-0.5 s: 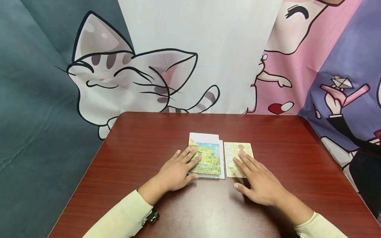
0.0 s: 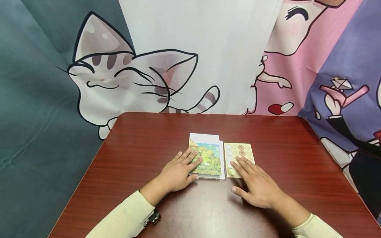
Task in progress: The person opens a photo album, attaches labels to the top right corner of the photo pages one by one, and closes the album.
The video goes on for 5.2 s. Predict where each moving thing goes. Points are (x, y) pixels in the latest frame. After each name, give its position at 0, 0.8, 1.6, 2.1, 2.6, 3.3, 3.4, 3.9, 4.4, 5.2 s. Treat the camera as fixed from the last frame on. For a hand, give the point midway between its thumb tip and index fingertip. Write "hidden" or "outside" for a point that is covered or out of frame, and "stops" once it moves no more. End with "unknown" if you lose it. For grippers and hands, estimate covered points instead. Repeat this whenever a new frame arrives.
photo album with green illustrated cover: (206, 157) (206, 157) (206, 156) (206, 155) (204, 155) (204, 156) (204, 156) (202, 156) (199, 155) (190, 154)
right hand: (232, 176) (231, 178) (230, 179) (228, 180) (224, 181) (213, 183) (213, 184) (212, 185) stops

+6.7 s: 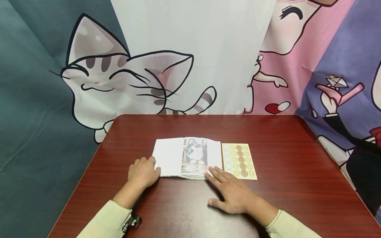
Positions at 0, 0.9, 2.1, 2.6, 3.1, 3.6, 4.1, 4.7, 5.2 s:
left hand: (155, 166) (174, 162) (198, 170) (209, 177) (217, 182) (224, 184) (225, 183) (227, 182) (229, 179)

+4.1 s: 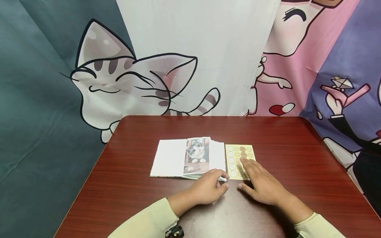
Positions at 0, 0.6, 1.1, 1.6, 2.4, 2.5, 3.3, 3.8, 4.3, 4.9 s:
left hand: (228, 183) (230, 182) (232, 180) (233, 179) (232, 177) (232, 177) (234, 172) (237, 169) (238, 173) (240, 170)
right hand: (240, 173) (244, 170) (247, 168) (248, 168) (250, 168) (250, 167) (251, 167) (252, 168) (253, 168) (250, 170)

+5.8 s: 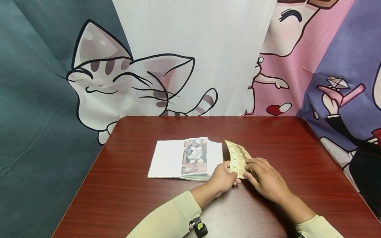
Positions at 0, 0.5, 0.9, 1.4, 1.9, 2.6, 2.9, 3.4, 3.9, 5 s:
left hand: (239, 171) (241, 173) (241, 173) (241, 173) (239, 171) (238, 170) (237, 171) (233, 167) (235, 168) (215, 169)

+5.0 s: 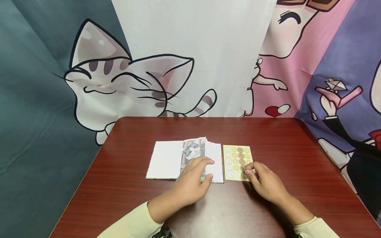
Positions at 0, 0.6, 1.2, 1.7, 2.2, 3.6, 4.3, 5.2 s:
round gold sticker: (243, 169) (242, 168) (238, 165) (235, 162) (232, 158) (223, 151) (219, 148) (216, 146)
left hand: (214, 170) (203, 173) (203, 181) unknown
right hand: (247, 172) (246, 170) (242, 169) (239, 164) (235, 160) (226, 150) (222, 148) (219, 146)

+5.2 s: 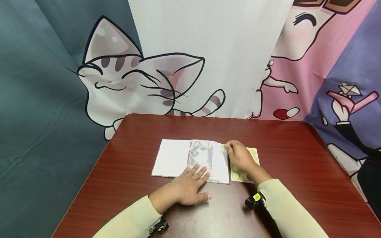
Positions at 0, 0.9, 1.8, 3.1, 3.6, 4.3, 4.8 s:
round gold sticker: (223, 147) (220, 145) (217, 144) (212, 144) stops
right hand: (226, 147) (223, 144) (220, 143) (215, 143) (214, 143) (212, 144) (211, 146)

